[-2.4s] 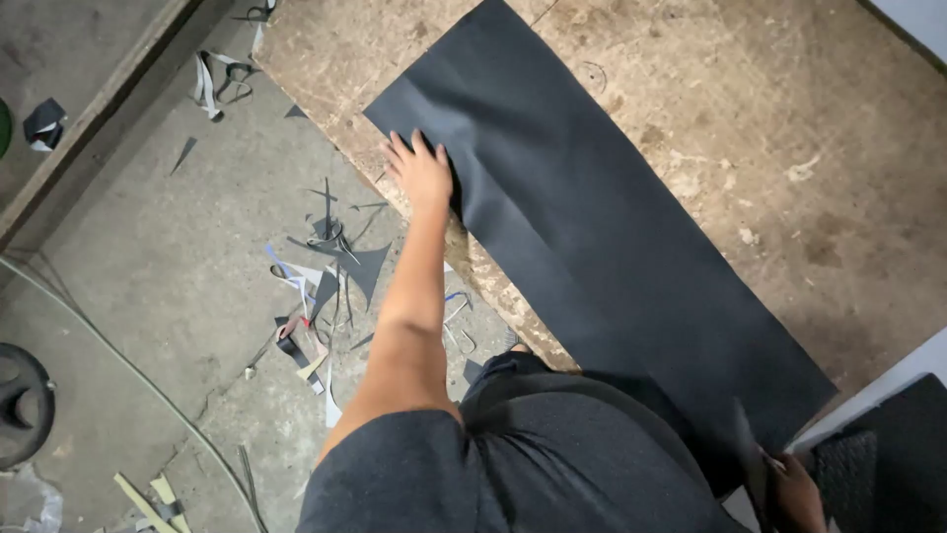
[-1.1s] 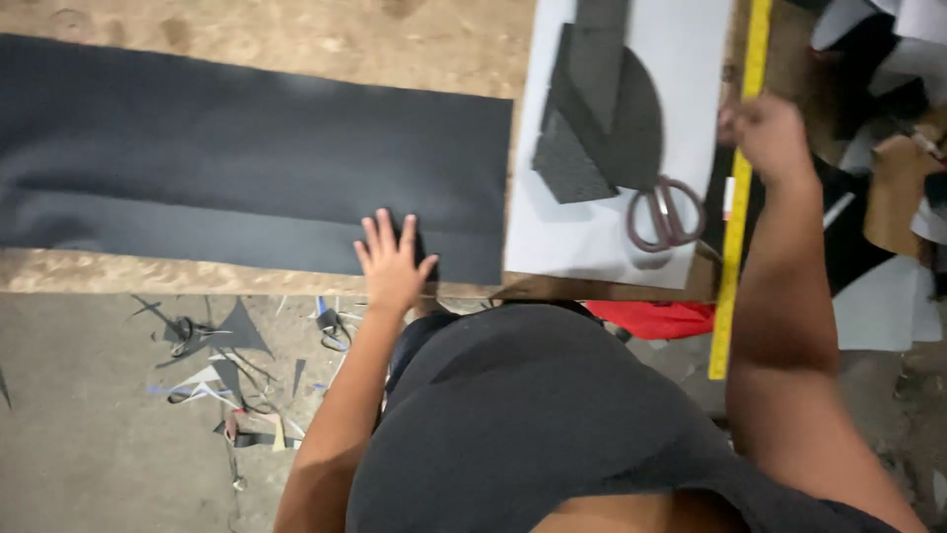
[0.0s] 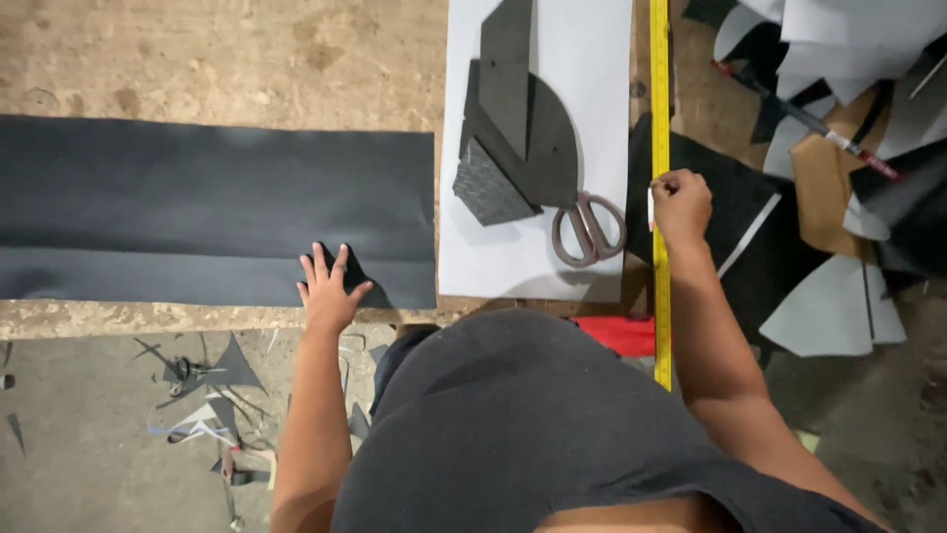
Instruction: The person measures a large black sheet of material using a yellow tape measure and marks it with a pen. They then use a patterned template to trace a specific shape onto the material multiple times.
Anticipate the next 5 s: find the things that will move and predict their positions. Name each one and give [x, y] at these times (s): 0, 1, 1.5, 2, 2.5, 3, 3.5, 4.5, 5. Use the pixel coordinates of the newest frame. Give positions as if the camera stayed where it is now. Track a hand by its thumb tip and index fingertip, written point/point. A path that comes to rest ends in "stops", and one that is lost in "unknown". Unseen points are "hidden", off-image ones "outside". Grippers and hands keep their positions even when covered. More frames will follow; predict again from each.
long yellow ruler: [660, 141] [658, 103] [497, 150] [309, 204] [86, 269] [39, 252] [90, 234] [44, 223] [33, 233]
black pen: hidden hidden hidden hidden [182, 260] [352, 229] [434, 223] [441, 231] [125, 136]
left hand: [371, 284]/[344, 247] [373, 292]/[348, 258] [362, 298]/[335, 263] [115, 267]/[70, 261] outside outside [6, 230]/outside outside [13, 225]/outside
right hand: [657, 184]/[661, 179] [674, 103]/[683, 107] unknown

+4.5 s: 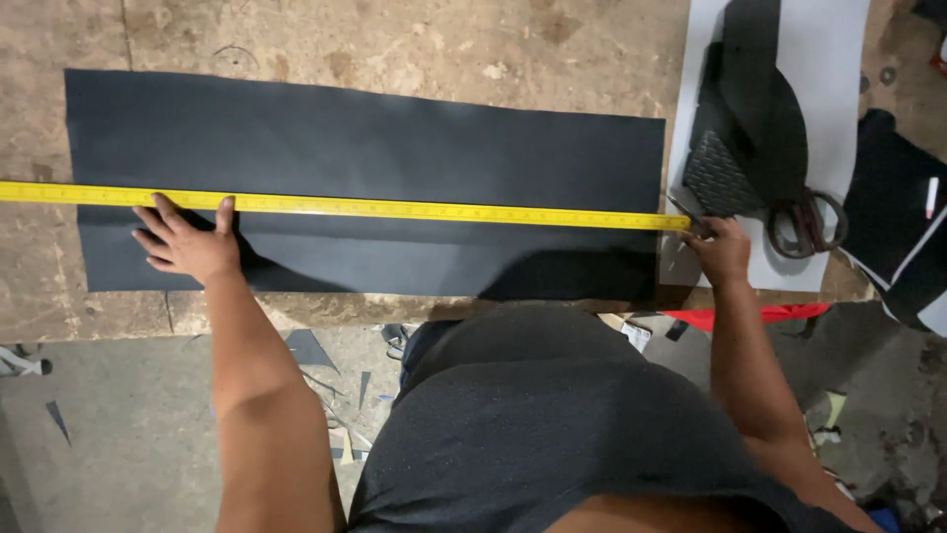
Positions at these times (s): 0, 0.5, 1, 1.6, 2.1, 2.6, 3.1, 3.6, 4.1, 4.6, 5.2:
large black sheet of material: [377, 190] [377, 190] [377, 190] [377, 190] [377, 190] [376, 195] [372, 192] [371, 264] [402, 270] [382, 242] [490, 142]
long yellow ruler: [333, 207] [328, 201] [294, 203] [286, 199] [335, 197] [410, 179] [822, 43] [878, 159] stops
black pen: [688, 215] [458, 112] [52, 171] [104, 177] [614, 225] [587, 166] [913, 181] [845, 175] [561, 204] [517, 195] [628, 294]
left hand: [230, 193]/[150, 194] [240, 205]/[156, 208] [217, 205]/[148, 210] [200, 203]/[149, 205] [212, 196]/[158, 199] [580, 307]/[580, 266] [579, 261]/[584, 246] [557, 342]/[556, 348] [448, 326]/[444, 323] [285, 298]/[273, 311] [360, 83]/[312, 32]
right hand: [681, 235]/[698, 220] [475, 125]/[452, 91] [41, 161]/[32, 174] [83, 191]/[96, 195] [598, 219]/[590, 224] [571, 219]/[585, 207] [844, 190]/[876, 197] [836, 171]/[832, 154] [534, 277]/[547, 238] [491, 253]/[506, 222] [588, 309]/[607, 308]

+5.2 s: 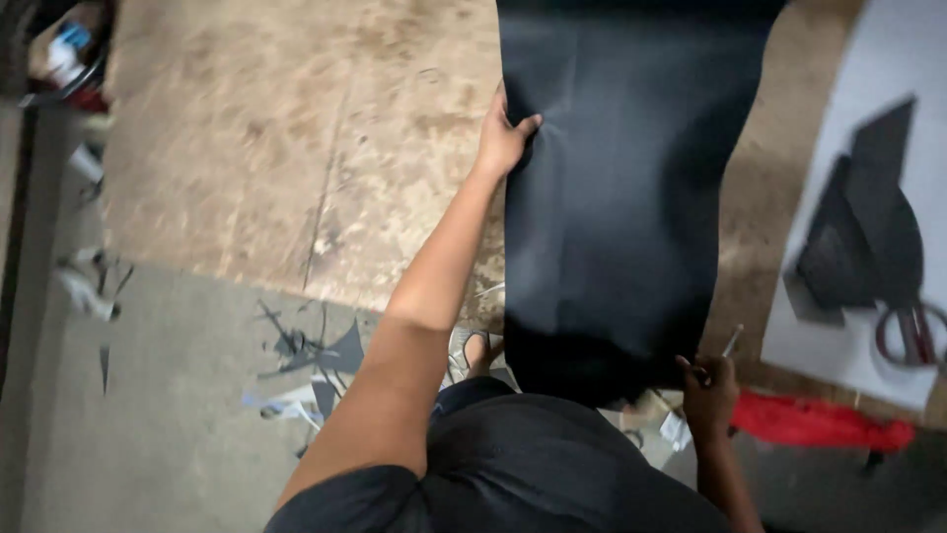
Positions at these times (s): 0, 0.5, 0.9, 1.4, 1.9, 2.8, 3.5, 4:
large black sheet of material: [614, 192] [593, 227] [576, 214] [584, 215] stops
black pen: [725, 352] [686, 372] [858, 308] [892, 178] [722, 133] [677, 85] [671, 89] [668, 89]
trapezoid template with checkered side: [876, 175] [876, 175] [876, 175] [845, 154] [675, 138] [605, 104] stops
left hand: [540, 116]/[515, 71] [531, 236]/[508, 190] [509, 235]/[517, 201] [497, 211]/[500, 170] [510, 209]/[509, 160] [562, 147]/[567, 117] stops
right hand: [680, 359]/[700, 363] [642, 387]/[660, 389] [793, 313]/[810, 318] [790, 181]/[876, 176] [678, 185]/[696, 149] [620, 143]/[644, 119] stops

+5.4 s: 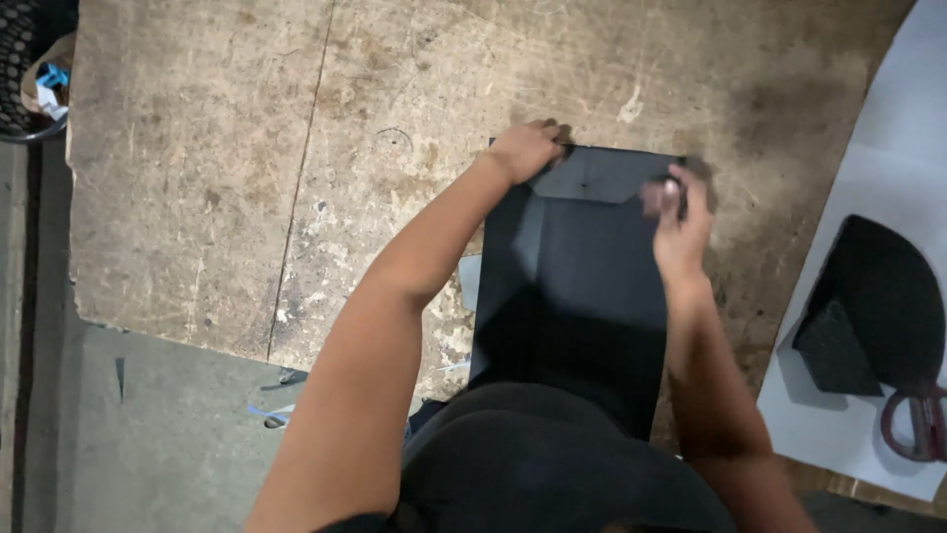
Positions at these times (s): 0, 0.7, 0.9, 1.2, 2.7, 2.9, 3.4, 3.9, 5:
black pen: [673, 194] [537, 185] [549, 194] [580, 211] [648, 147] [650, 143] [696, 175] [674, 213] [627, 216]
left hand: [561, 159]/[557, 156] [583, 171]/[561, 167] [584, 169]/[563, 166] [582, 158]/[567, 152] [544, 189]/[558, 170] [537, 181]/[555, 170] [551, 194]/[569, 172] [547, 192]/[568, 170] [547, 177]/[568, 176]
right hand: [668, 187]/[669, 168] [522, 175]/[514, 175] [541, 188]/[528, 187] [580, 208]/[560, 208] [627, 210]/[632, 173] [629, 206]/[635, 169] [683, 173]/[681, 156] [682, 218]/[663, 217] [628, 218]/[614, 215]

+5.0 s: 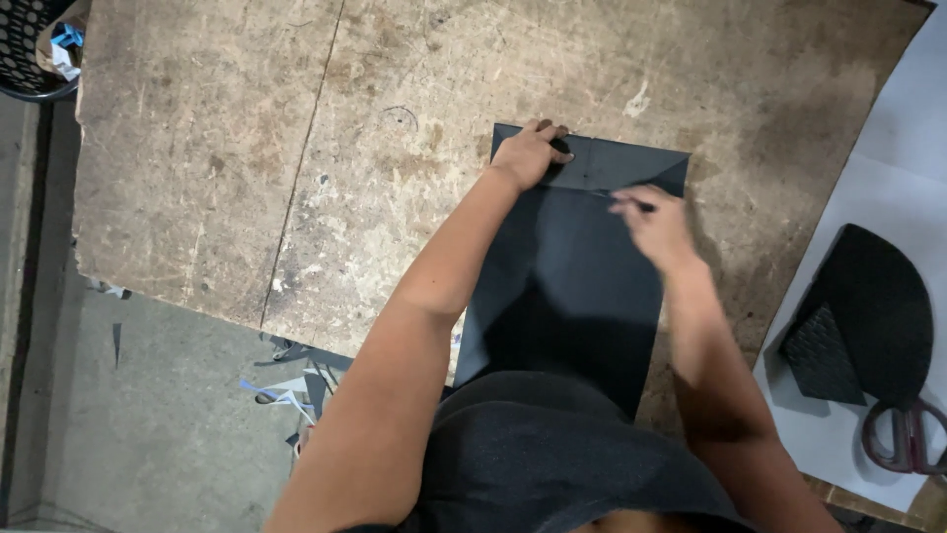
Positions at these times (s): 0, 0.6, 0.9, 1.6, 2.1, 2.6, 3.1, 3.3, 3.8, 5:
black pen: [627, 200] [715, 179] [716, 176] [666, 215] [692, 236] [689, 190] [685, 173] stops
trapezoid template with checkered side: [589, 164] [596, 161] [596, 160] [596, 154] [583, 241] [586, 181] [583, 164] stops
left hand: [552, 160]/[573, 160] [555, 161]/[572, 159] [554, 176]/[571, 156] [552, 174]/[572, 132] [500, 246]/[509, 219] [497, 186]/[505, 176] [496, 179]/[502, 169] [496, 178]/[503, 169] [496, 173]/[504, 165] [589, 212]/[594, 182]
right hand: [628, 202]/[614, 198] [717, 175]/[701, 168] [719, 173]/[704, 166] [663, 210]/[647, 198] [626, 288]/[652, 263] [650, 219]/[660, 210] [650, 201]/[656, 195] stops

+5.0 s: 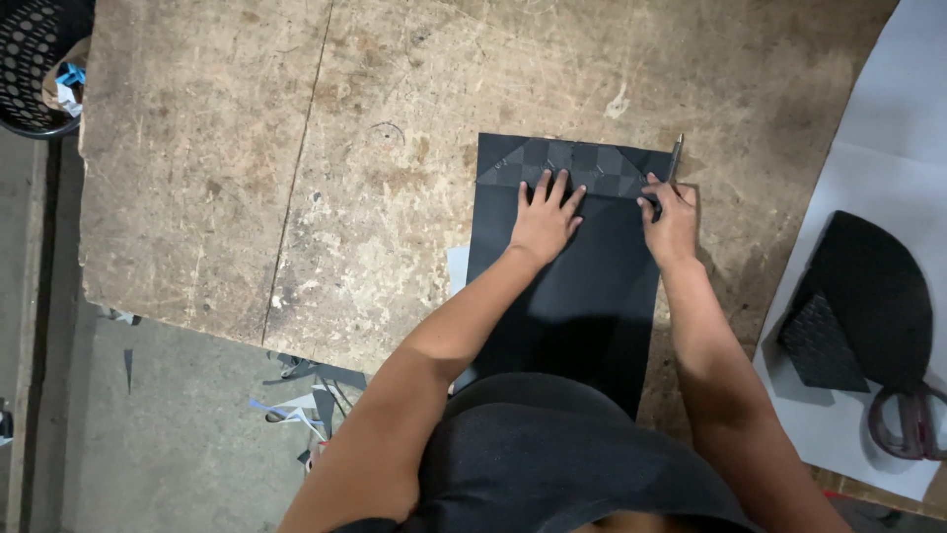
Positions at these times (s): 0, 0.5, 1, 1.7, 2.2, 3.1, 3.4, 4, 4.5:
black pen: [672, 169] [753, 160] [661, 158] [708, 190] [502, 137] [679, 191] [652, 262] [647, 222] [642, 218]
trapezoid template with checkered side: [571, 166] [576, 166] [574, 165] [571, 165] [588, 163] [581, 221] [572, 256] [567, 224] [563, 218]
left hand: [579, 218]/[583, 188] [573, 216]/[585, 191] [584, 210]/[590, 190] [589, 215]/[599, 185] [586, 206]/[585, 186] [518, 215]/[531, 206] [505, 268]/[514, 258] [513, 244]/[512, 218] [511, 240]/[509, 211]
right hand: [643, 199]/[646, 192] [711, 191]/[720, 169] [658, 134]/[641, 150] [705, 180]/[691, 200] [490, 132]/[494, 148] [632, 240]/[650, 218] [595, 306]/[623, 284] [594, 252]/[617, 238] [594, 246]/[615, 234]

